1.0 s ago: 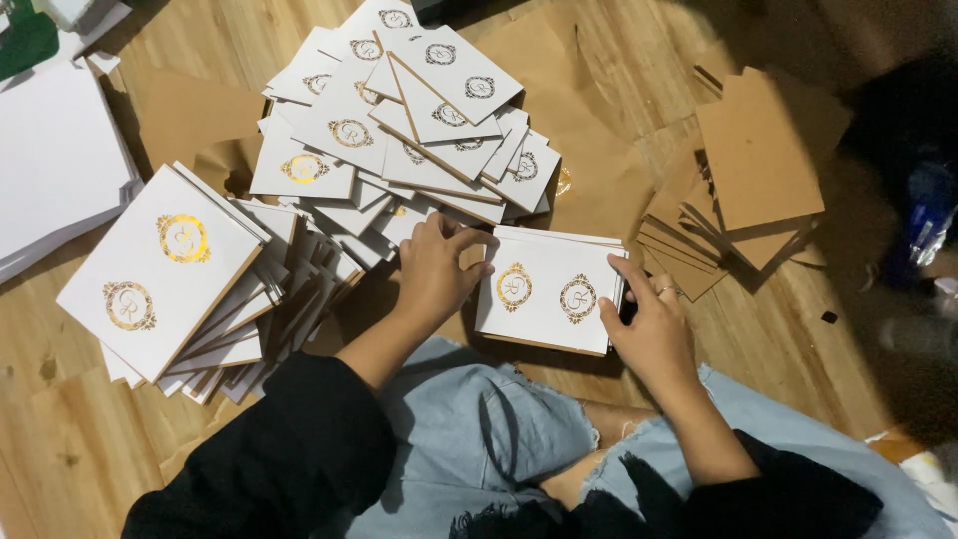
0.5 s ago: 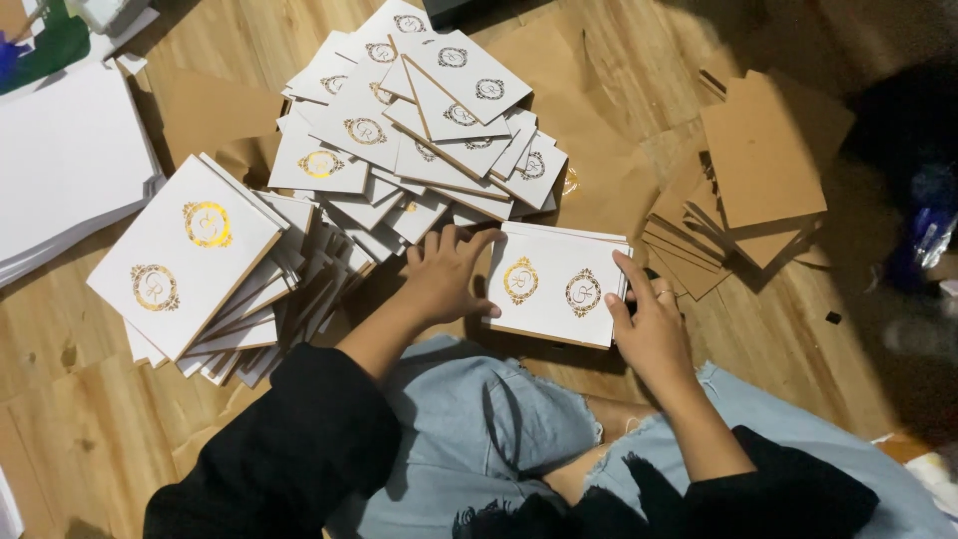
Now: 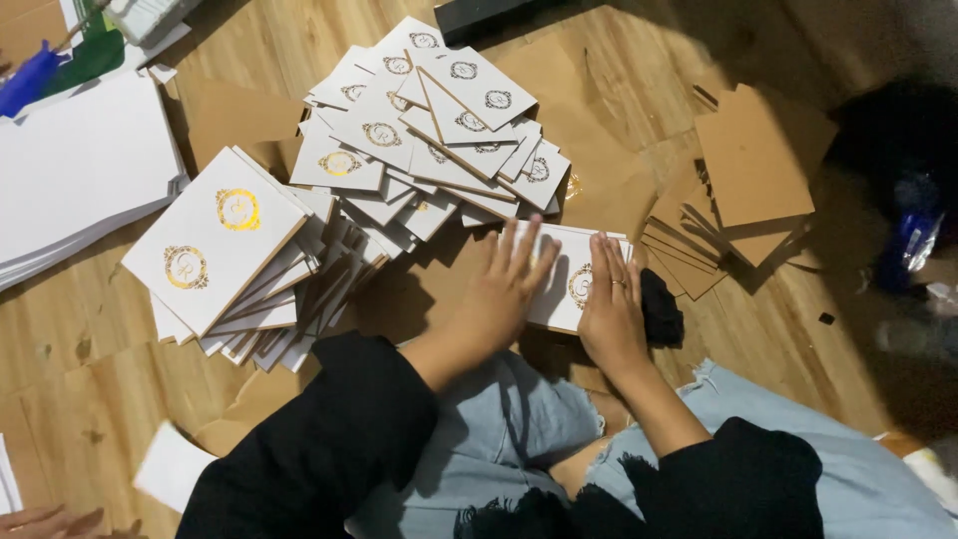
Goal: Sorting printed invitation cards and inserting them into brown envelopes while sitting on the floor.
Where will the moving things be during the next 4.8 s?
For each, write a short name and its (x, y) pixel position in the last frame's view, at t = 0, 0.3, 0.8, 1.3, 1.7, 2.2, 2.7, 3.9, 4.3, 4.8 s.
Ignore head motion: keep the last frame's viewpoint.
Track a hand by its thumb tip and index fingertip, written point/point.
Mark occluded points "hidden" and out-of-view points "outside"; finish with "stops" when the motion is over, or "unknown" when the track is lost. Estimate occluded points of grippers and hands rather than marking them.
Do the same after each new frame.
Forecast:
brown cardboard piece: (753, 160) (753, 160) (753, 160) (758, 170) (749, 168) (551, 283) (573, 290) stops
white sheet with gold monograms: (177, 469) (177, 469) (177, 469) (177, 469) (177, 469) (177, 469) (182, 468) hidden (597, 322) (654, 325)
left hand: (529, 299)/(555, 246) (532, 320)/(541, 240) (492, 253)/(492, 251) (504, 242)/(489, 226) (476, 218)/(455, 197) (443, 257)/(444, 220) (206, 487)/(171, 524) unknown
right hand: (595, 288)/(593, 240) (575, 286)/(604, 242) (571, 291)/(603, 242) (702, 215)/(788, 180) (715, 220)/(818, 159) (594, 347)/(608, 241) (634, 361)/(647, 285) (622, 335)/(624, 292) (689, 275)/(671, 302) (688, 282)/(672, 299)

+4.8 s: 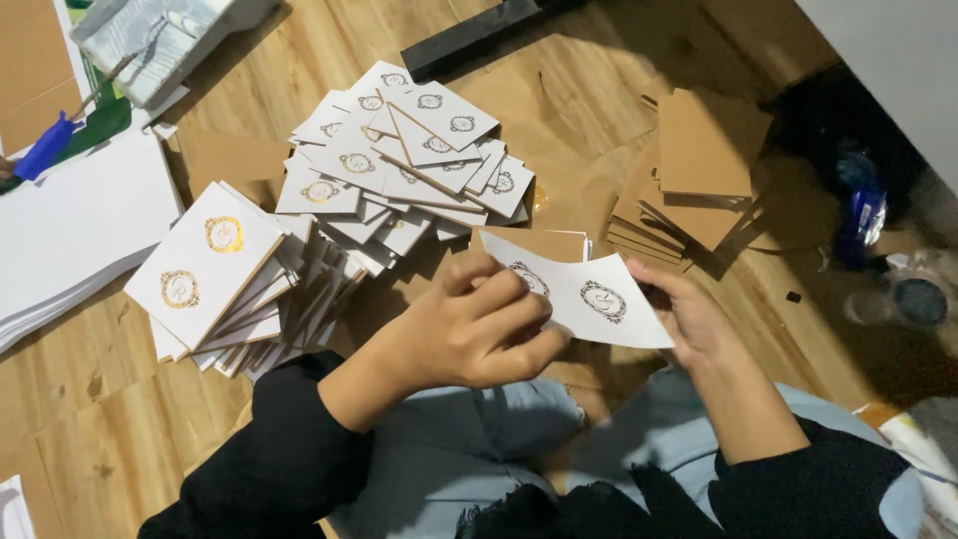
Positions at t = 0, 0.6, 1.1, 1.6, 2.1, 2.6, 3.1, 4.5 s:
white sheet with gold monograms: (576, 295) (579, 256) (548, 267) (522, 275) stops
black cloth: (610, 310) (610, 310) (610, 310) (610, 310) (610, 310) (610, 310) (610, 310) (564, 270)
left hand: (544, 311)/(553, 337) (474, 250)/(455, 214) (473, 237)/(448, 202) (470, 255)/(474, 240) (474, 254)/(478, 237) (471, 253)/(474, 235) (470, 251)/(474, 235) (502, 248)/(499, 207)
right hand: (627, 264)/(618, 282) (683, 277)/(694, 291) (644, 270)/(654, 280) (588, 263)/(591, 268) (583, 258)/(587, 261) (585, 263)/(588, 265) (585, 265)/(591, 272) (557, 252)/(575, 241)

